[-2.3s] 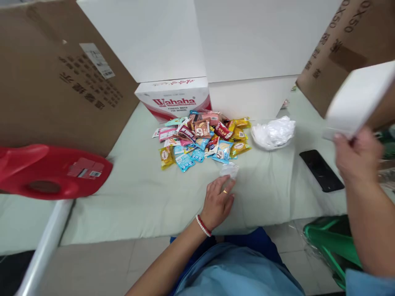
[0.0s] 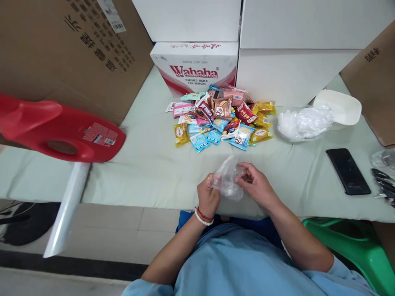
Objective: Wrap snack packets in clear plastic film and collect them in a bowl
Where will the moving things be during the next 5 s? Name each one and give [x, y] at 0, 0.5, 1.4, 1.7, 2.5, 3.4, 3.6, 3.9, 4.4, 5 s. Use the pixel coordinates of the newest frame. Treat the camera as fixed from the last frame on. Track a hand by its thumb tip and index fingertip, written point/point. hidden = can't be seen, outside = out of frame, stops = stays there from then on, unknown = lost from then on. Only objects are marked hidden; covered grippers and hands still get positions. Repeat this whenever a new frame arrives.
clear plastic film sheet: [228, 178] [219, 179] [230, 182] [218, 181] [217, 180] [212, 181] [213, 179] [229, 172] [223, 187] [224, 182]
left hand: [220, 175]/[220, 183] [207, 166]/[207, 173] [210, 183]/[211, 183] [254, 188]/[249, 183] [239, 168]/[237, 175] [239, 188]/[237, 190] [233, 181]/[232, 188] [216, 171]/[214, 177] [199, 189]/[197, 197] [174, 201]/[170, 204]
right hand: [237, 178]/[240, 165] [246, 182]/[246, 175] [253, 166]/[258, 170] [253, 165]/[258, 172] [242, 181]/[251, 192] [245, 177]/[244, 183] [228, 183]/[231, 187] [245, 170]/[247, 173] [249, 192]/[247, 168] [240, 164]/[246, 173]

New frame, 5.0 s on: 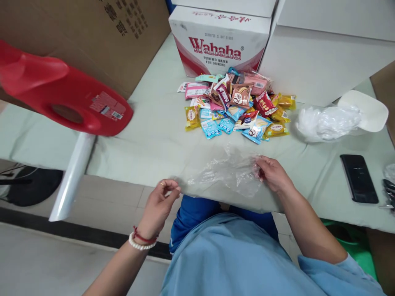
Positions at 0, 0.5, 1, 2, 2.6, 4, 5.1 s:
blue snack packet: [257, 129] [257, 129] [257, 129] [256, 133] [219, 167] [199, 177] [199, 177]
red and white snack packet: [246, 120] [246, 120] [246, 120] [246, 120] [246, 120] [250, 124] [230, 175]
left hand: [181, 186]/[176, 188] [210, 151]/[208, 160] [214, 164]/[215, 161] [217, 176]/[219, 157] [216, 176]/[214, 152] [210, 168]/[211, 152] [210, 168]/[212, 152]
right hand: [252, 157]/[256, 167] [255, 167]/[259, 176] [257, 161]/[262, 154] [257, 133]/[263, 133] [236, 181]/[236, 184] [248, 126]/[255, 122] [232, 183]/[224, 168]

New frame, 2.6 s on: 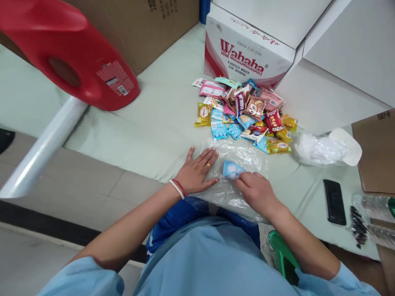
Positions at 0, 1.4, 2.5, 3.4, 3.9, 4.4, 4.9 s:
clear plastic film sheet: [233, 181] [228, 182] [229, 180] [230, 184] [230, 182] [234, 170] [233, 167]
blue snack packet: [233, 170] [226, 176] [226, 176] hidden hidden hidden hidden
red and white snack packet: [254, 132] [259, 136] [233, 179] [233, 176] stops
left hand: [218, 178]/[221, 154] [213, 169]/[216, 153] [212, 169]/[217, 153] [192, 177]/[204, 164] [196, 194]/[203, 194] [206, 159]/[204, 170] [208, 164]/[202, 169]
right hand: [239, 186]/[237, 189] [258, 137]/[264, 135] [236, 188]/[233, 172] [242, 199]/[244, 177] [253, 213]/[245, 211] [263, 177]/[263, 186] [260, 174]/[261, 175]

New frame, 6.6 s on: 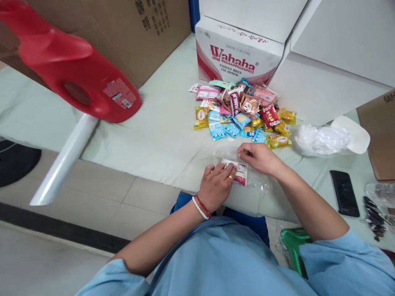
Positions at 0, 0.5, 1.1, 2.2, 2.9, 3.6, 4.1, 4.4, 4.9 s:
clear plastic film sheet: [239, 169] [236, 172] [230, 171] [243, 170] [246, 174] [246, 174] [247, 174] [248, 174] [244, 173]
red and white snack packet: [236, 172] [228, 172] [228, 173] [238, 169] stops
left hand: [232, 177]/[240, 169] [215, 172]/[220, 168] [196, 156]/[191, 156] [239, 175]/[242, 177] [235, 179]/[237, 176] stops
right hand: [240, 155]/[236, 158] [236, 181]/[223, 172] [233, 180]/[222, 175] [244, 186]/[233, 183] [262, 171]/[263, 174] [260, 184]/[256, 174] [270, 180]/[266, 180] [276, 174]/[271, 173] [267, 183]/[259, 180]

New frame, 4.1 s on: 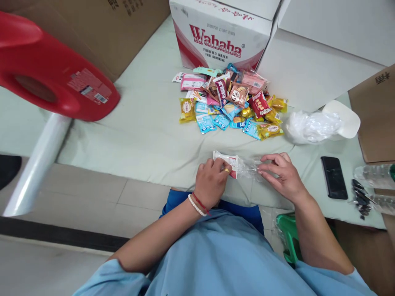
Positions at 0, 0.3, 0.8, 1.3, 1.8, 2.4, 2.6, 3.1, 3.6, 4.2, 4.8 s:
clear plastic film sheet: [238, 166] [239, 166] [234, 166] [234, 166] [227, 162] [232, 161] [219, 159] [218, 158] [226, 160] [261, 158] [338, 111]
blue snack packet: hidden hidden hidden hidden hidden hidden hidden hidden hidden [261, 158] [338, 111]
red and white snack packet: [226, 164] [226, 164] [227, 164] [227, 165] [225, 162] [227, 160] [219, 159] [218, 158] [227, 160] hidden hidden
left hand: [224, 170]/[228, 168] [224, 170]/[229, 169] [225, 171]/[230, 169] [227, 171]/[229, 170] [226, 169]/[227, 167] [231, 172]/[239, 165] [225, 174]/[229, 170] [224, 178]/[230, 168] [222, 163]/[220, 163] [243, 189]/[254, 183] [200, 174]/[210, 162]
right hand: [260, 171]/[256, 171] [266, 164]/[261, 165] [258, 174]/[250, 172] [247, 167]/[250, 169] [241, 159]/[234, 158] [246, 157]/[244, 156] [229, 156]/[223, 158] [228, 155]/[224, 157] [234, 158]/[231, 159] [266, 161]/[263, 161] [347, 107]/[340, 112]

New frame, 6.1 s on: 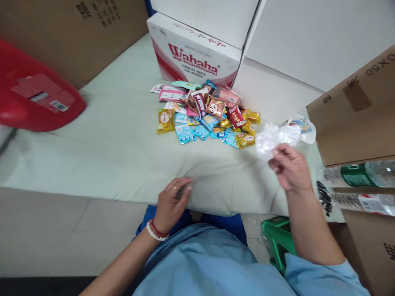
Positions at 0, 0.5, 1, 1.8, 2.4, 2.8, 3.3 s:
clear plastic film sheet: [269, 141] [204, 181] [199, 185] [217, 179] [214, 176] [202, 183] [193, 180]
crumpled plastic film pieces: hidden [292, 134] [279, 139] [241, 155] stops
left hand: [191, 187]/[195, 182] [204, 183]/[205, 181] [195, 179]/[202, 182] [218, 183]/[215, 178] [209, 175]/[205, 177] [190, 176]/[184, 178] [177, 175]/[174, 181]
right hand: [273, 151]/[276, 149] [279, 138]/[296, 128] [286, 139]/[285, 135] [226, 178]/[227, 182] [222, 178]/[223, 178] [230, 176]/[230, 174] [211, 181]/[205, 180]

